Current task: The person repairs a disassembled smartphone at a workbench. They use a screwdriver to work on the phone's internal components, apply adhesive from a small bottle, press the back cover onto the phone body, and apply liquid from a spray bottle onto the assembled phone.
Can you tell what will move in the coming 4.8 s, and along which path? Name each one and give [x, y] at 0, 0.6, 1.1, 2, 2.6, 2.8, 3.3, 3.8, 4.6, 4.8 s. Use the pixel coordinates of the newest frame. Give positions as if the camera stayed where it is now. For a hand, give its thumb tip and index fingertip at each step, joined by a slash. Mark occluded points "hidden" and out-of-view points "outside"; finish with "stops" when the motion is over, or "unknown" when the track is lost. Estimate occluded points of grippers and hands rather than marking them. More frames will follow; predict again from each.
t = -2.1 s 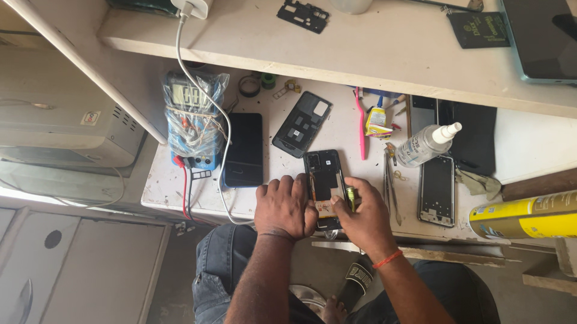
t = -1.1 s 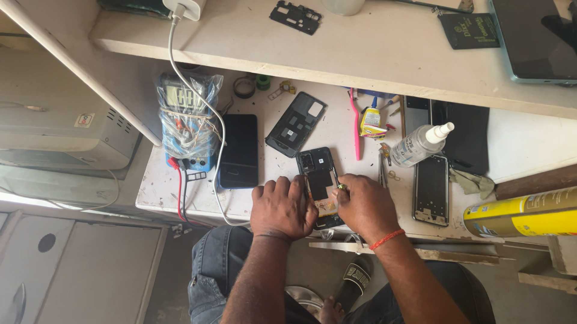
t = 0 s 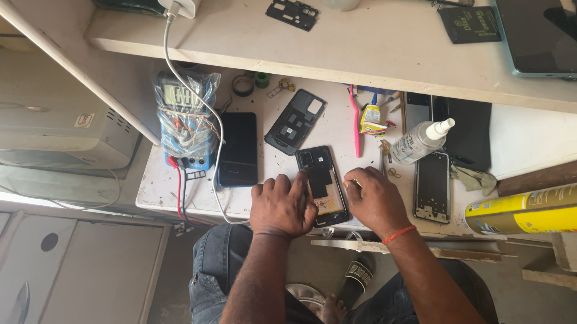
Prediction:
green precision screwdriver: [355, 184] [352, 174] [349, 166] [356, 164] [354, 161] [348, 158] [348, 159] [347, 160] [367, 166] [366, 158]
right hand: [349, 184]/[349, 179] [349, 177]/[350, 173] [344, 165]/[344, 161] [342, 164]/[344, 162] [342, 162]/[342, 159] [340, 160]/[339, 157] [338, 161]/[337, 158] [336, 161]/[335, 157] [365, 150]/[358, 138] [368, 146]/[368, 134]

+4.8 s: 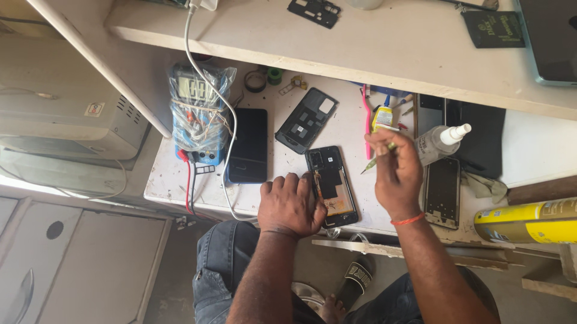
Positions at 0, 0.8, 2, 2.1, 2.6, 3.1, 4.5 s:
green precision screwdriver: [377, 159] [374, 148] [351, 141] [350, 142] [356, 141] [352, 143] [360, 150]
right hand: [380, 147]/[380, 135] [363, 149]/[401, 128] [352, 144]/[353, 118] [347, 146]/[349, 123] [341, 141]/[357, 134] [342, 145]/[344, 134] [345, 153]/[360, 144]

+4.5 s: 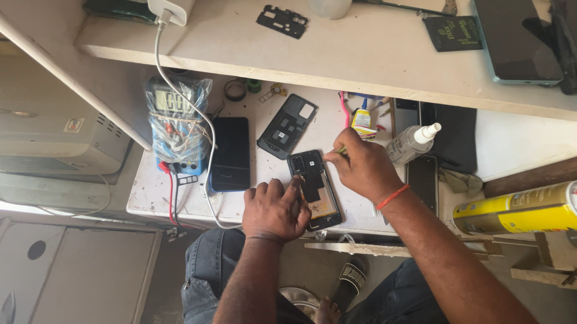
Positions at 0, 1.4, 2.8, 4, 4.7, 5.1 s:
green precision screwdriver: [341, 152] [338, 151] [332, 146] [334, 147] [363, 159] [345, 163]
right hand: [327, 156]/[340, 147] [330, 155]/[329, 132] [325, 149]/[324, 136] [322, 157]/[333, 139] [353, 157]/[362, 154] [343, 170]/[350, 171]

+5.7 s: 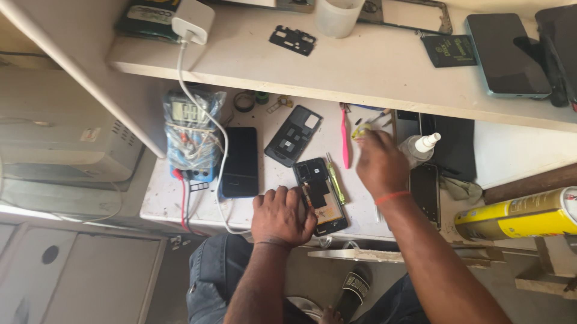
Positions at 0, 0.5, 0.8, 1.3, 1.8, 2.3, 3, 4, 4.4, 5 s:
yellow glue tube: [362, 132] [363, 207] [342, 212] [349, 243] [331, 238] [330, 241] [334, 242] [333, 238] [340, 242] [339, 234]
small blue glue cap: [360, 151] [354, 183] [339, 188] [357, 219] [331, 212] [333, 223] [340, 225] [338, 215] [340, 222] [330, 214]
left hand: [312, 211]/[296, 194] [307, 200]/[295, 196] [338, 219]/[349, 227] [339, 246]/[347, 249] [323, 238]/[332, 244] [326, 241]/[332, 249] [332, 246]/[335, 237] [330, 242]/[329, 242] [338, 246]/[340, 252] [334, 245]/[339, 245]
right hand: [364, 142]/[363, 130] [380, 220]/[382, 215] [365, 239]/[359, 233] [365, 269]/[348, 259] [340, 255]/[356, 247] [335, 248]/[344, 246] [339, 252]/[336, 249] [335, 262]/[337, 238] [345, 249]/[346, 246] [348, 245]/[342, 237]

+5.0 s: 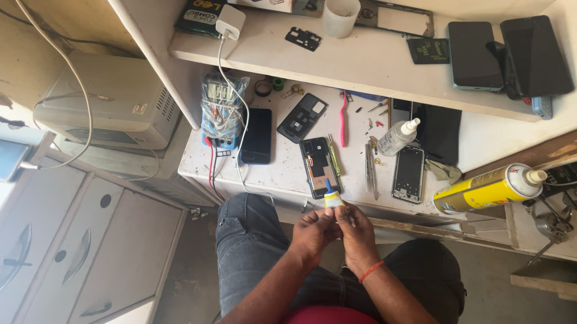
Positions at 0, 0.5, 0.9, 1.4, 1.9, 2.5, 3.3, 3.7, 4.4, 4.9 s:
yellow glue tube: [334, 201] [338, 222] [334, 226] [362, 220] [365, 186] [326, 138] [320, 138] [319, 136] stops
small blue glue cap: [328, 185] [324, 212] [316, 198] [306, 180] [296, 164] stops
left hand: [330, 211]/[334, 213] [327, 209]/[329, 210] [302, 200]/[300, 205] [298, 164]/[292, 165] [307, 162]/[294, 162] [315, 167]/[295, 163] stops
right hand: [341, 212]/[337, 207] [345, 219]/[337, 221] [337, 226]/[334, 221] [365, 222]/[361, 219] [362, 192]/[363, 181] [328, 139]/[325, 133] [324, 140]/[319, 132] [323, 139]/[318, 132] stops

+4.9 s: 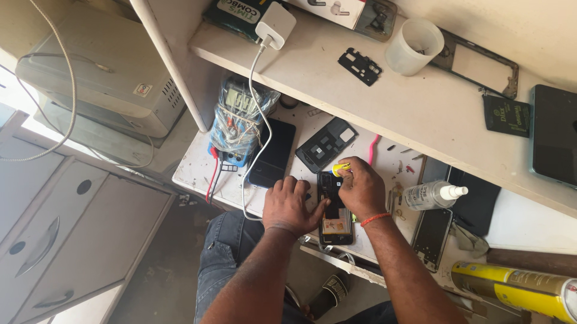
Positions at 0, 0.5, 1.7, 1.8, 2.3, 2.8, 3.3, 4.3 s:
yellow glue tube: [341, 168] [342, 168] [349, 167] [351, 166] [346, 166] [357, 167] [357, 168] [359, 172]
right hand: [346, 172]/[342, 163] [345, 171]/[344, 163] [354, 173]/[350, 162] [355, 173]/[352, 162] [353, 173]/[348, 161] [361, 174]/[359, 161] [361, 174]/[359, 163] [358, 179]/[361, 167]

